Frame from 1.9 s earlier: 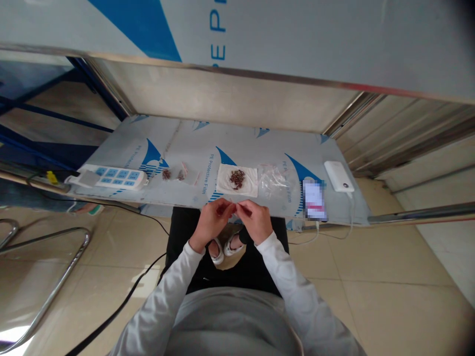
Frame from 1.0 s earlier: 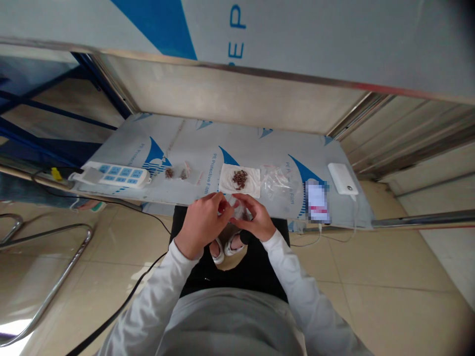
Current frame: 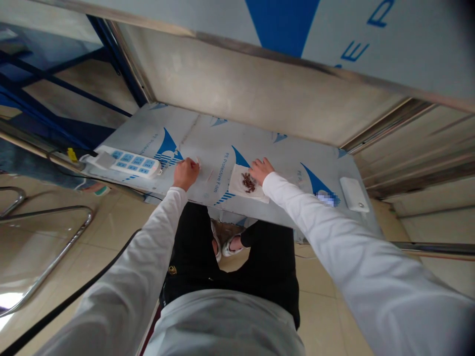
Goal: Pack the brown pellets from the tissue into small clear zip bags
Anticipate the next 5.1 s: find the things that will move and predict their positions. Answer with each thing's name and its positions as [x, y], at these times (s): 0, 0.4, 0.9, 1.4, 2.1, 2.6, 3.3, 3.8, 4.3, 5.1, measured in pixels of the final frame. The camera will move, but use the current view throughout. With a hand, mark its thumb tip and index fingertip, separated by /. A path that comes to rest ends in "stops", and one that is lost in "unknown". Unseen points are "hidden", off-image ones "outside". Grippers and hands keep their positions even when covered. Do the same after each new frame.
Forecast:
small clear zip bag with pellets: [251, 175] [279, 170] [293, 184] [296, 200] hidden hidden hidden hidden hidden hidden
small clear zip bag with pellets: hidden hidden hidden [188, 160] [250, 212] [255, 217] [260, 220] [261, 181] [249, 178] [264, 175]
right hand: [255, 173]/[251, 174] [276, 178]/[279, 163] [288, 180]/[302, 174] [291, 199]/[296, 192] [252, 214]/[250, 209] [261, 213]/[260, 212] [248, 228]/[254, 205] [257, 189]/[258, 178] [250, 178]/[248, 176] [260, 180]/[262, 168]

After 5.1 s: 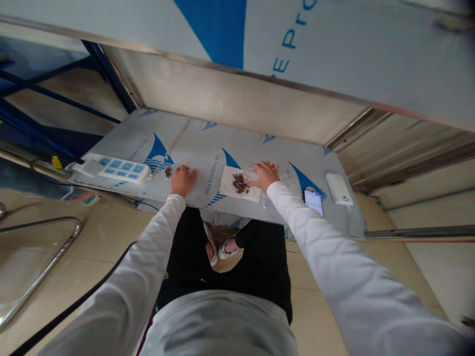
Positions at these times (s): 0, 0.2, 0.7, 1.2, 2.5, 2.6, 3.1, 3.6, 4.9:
small clear zip bag with pellets: [252, 175] [267, 177] hidden hidden hidden hidden hidden hidden hidden
small clear zip bag with pellets: hidden hidden hidden [176, 165] [232, 222] [234, 228] [242, 223] [243, 211] [258, 172]
left hand: [194, 172]/[188, 170] [195, 170]/[188, 170] [196, 169]/[184, 168] [180, 166]/[176, 167] [230, 218]/[230, 218] [227, 220]/[226, 221] [242, 218]/[240, 216] [238, 205]/[239, 205] [181, 173]/[180, 174]
right hand: [249, 180]/[250, 168] [264, 181]/[268, 169] [289, 178]/[302, 172] [295, 215]/[298, 207] [236, 218]/[234, 220] [243, 218]/[241, 221] [231, 248]/[241, 201] [243, 220]/[249, 204] [261, 179]/[259, 166]

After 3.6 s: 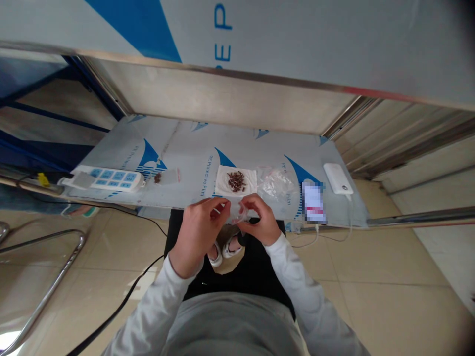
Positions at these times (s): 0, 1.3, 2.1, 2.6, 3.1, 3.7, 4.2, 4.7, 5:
small clear zip bag with pellets: [235, 213] [252, 169] hidden hidden hidden hidden hidden hidden hidden
small clear zip bag with pellets: [163, 178] [169, 177] [249, 209] [243, 210] [242, 188] [243, 177] [232, 175] [240, 174] [244, 177]
left hand: [229, 207]/[231, 207] [174, 177]/[174, 178] [251, 209]/[250, 210] [237, 206]/[235, 210] [236, 187]/[236, 190] [214, 189]/[214, 197] [205, 199]/[205, 206] [205, 202]/[206, 209] [221, 194]/[221, 198]
right hand: [237, 221]/[242, 204] [256, 176]/[252, 163] [252, 205]/[248, 203] [250, 206]/[249, 211] [233, 206]/[240, 174] [243, 181]/[242, 172] [234, 172]/[234, 176] [244, 175]/[241, 167] [239, 175]/[247, 168]

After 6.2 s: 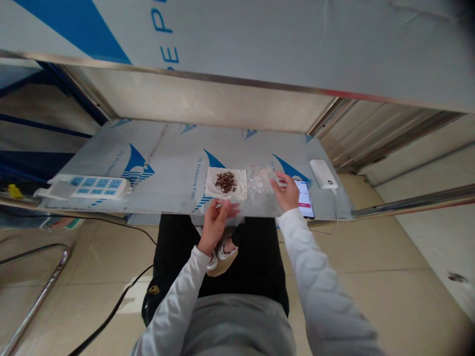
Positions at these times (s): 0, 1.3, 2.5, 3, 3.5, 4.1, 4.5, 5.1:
pile of empty clear zip bags: [264, 180] [253, 196] [212, 210] [206, 206] [162, 187] [157, 187] [160, 180] [160, 180]
left hand: [231, 202]/[229, 206] [228, 191]/[238, 192] [220, 210]/[221, 203] [213, 205]/[214, 199] [147, 181]/[166, 177] [153, 187]/[140, 194] [193, 199]/[187, 189] [251, 207]/[252, 205]
right hand: [266, 181]/[272, 175] [259, 193]/[264, 189] [266, 183]/[266, 175] [276, 158]/[279, 157] [174, 178]/[182, 175] [227, 162]/[229, 151] [256, 203]/[255, 194] [251, 217]/[255, 202]

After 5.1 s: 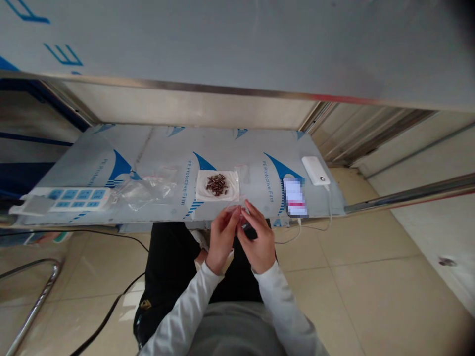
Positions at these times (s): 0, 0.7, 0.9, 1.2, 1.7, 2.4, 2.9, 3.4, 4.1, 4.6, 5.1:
pile of empty clear zip bags: [148, 189] [148, 189] [148, 189] [140, 194] [123, 207] [118, 210] [141, 191] stops
small empty clear zip bag: [245, 173] [245, 173] [246, 169] [239, 163] [162, 207] [154, 205] hidden hidden hidden hidden hidden
left hand: [242, 213]/[244, 210] [168, 209]/[174, 211] [148, 195]/[152, 198] [140, 199]/[148, 203] [155, 214]/[160, 218] [145, 223]/[153, 222] [144, 191]/[139, 190] [167, 226]/[174, 231] [163, 185]/[159, 187] unknown
right hand: [243, 223]/[246, 207] [244, 171]/[244, 168] [245, 167]/[245, 164] [244, 162]/[248, 164] [165, 210]/[169, 206] [157, 209]/[157, 201] [180, 196]/[183, 189] [232, 238]/[231, 245] [241, 232]/[238, 252] [241, 232]/[236, 250] [218, 229]/[214, 228]

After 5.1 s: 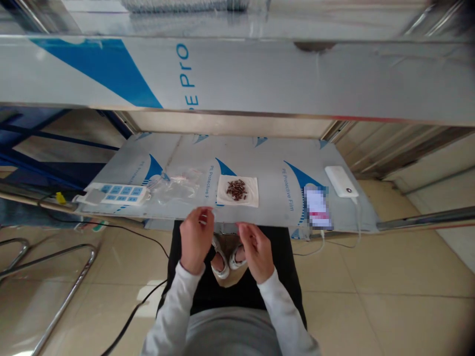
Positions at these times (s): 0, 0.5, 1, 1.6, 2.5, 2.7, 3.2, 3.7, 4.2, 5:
small clear zip bag: [221, 218] [229, 227] [224, 224] [230, 226] [218, 230] [219, 226] [231, 209] [230, 212] [217, 213] [221, 213]
left hand: [206, 210]/[209, 209] [224, 231]/[222, 241] [224, 230]/[223, 231] [222, 233]/[212, 213] [229, 227]/[223, 224] [230, 223]/[224, 219] [239, 209]/[238, 203] [238, 210]/[235, 206] [228, 209]/[222, 207] [231, 209]/[227, 205]
right hand: [240, 229]/[235, 229] [238, 223]/[237, 222] [228, 220]/[221, 216] [236, 238]/[233, 221] [245, 196]/[242, 192] [246, 193]/[242, 193] [234, 209]/[229, 211] [231, 207]/[226, 205] [244, 196]/[241, 192] [239, 193]/[237, 191]

